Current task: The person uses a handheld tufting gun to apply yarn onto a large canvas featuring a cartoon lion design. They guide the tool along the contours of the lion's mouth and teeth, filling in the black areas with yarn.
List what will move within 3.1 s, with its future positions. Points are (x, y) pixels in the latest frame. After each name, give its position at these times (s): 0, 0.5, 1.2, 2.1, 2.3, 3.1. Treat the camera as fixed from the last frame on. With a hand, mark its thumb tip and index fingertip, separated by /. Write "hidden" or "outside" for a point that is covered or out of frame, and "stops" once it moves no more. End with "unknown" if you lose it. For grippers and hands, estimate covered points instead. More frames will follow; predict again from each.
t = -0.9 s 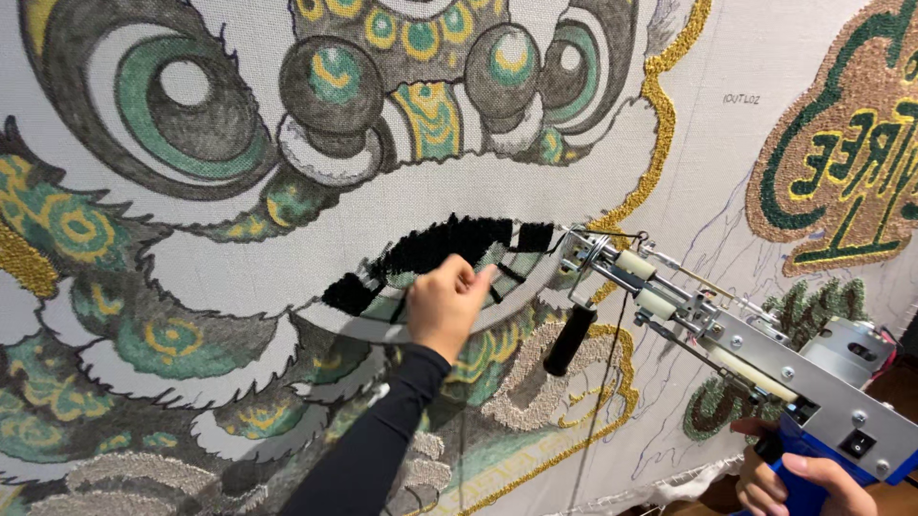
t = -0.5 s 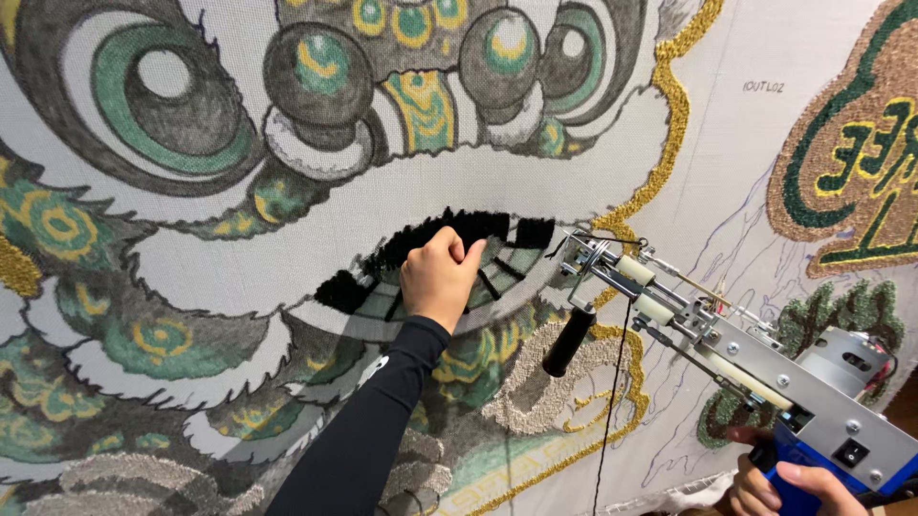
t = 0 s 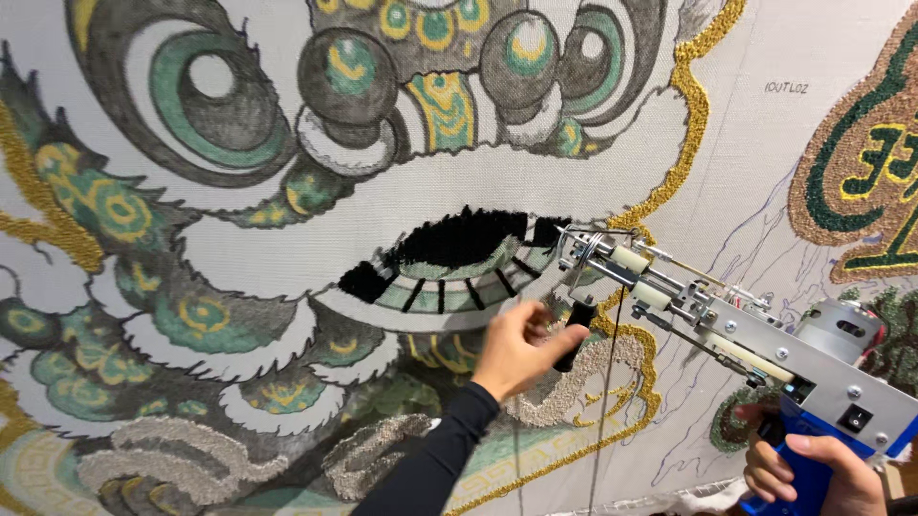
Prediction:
silver tufting gun with blue handle: (746, 341) (679, 346) (677, 349) (687, 351) (694, 352) (916, 513)
left hand: (583, 336)/(547, 328) (578, 343)/(579, 340) (570, 352)/(571, 343) (575, 358)/(578, 351) (576, 360)/(579, 352) (779, 416)/(765, 390)
right hand: (793, 434)/(729, 405) (773, 388)/(681, 396) (768, 371)/(671, 390) (807, 371)/(687, 394) (816, 379)/(689, 395) (829, 404)/(797, 360)

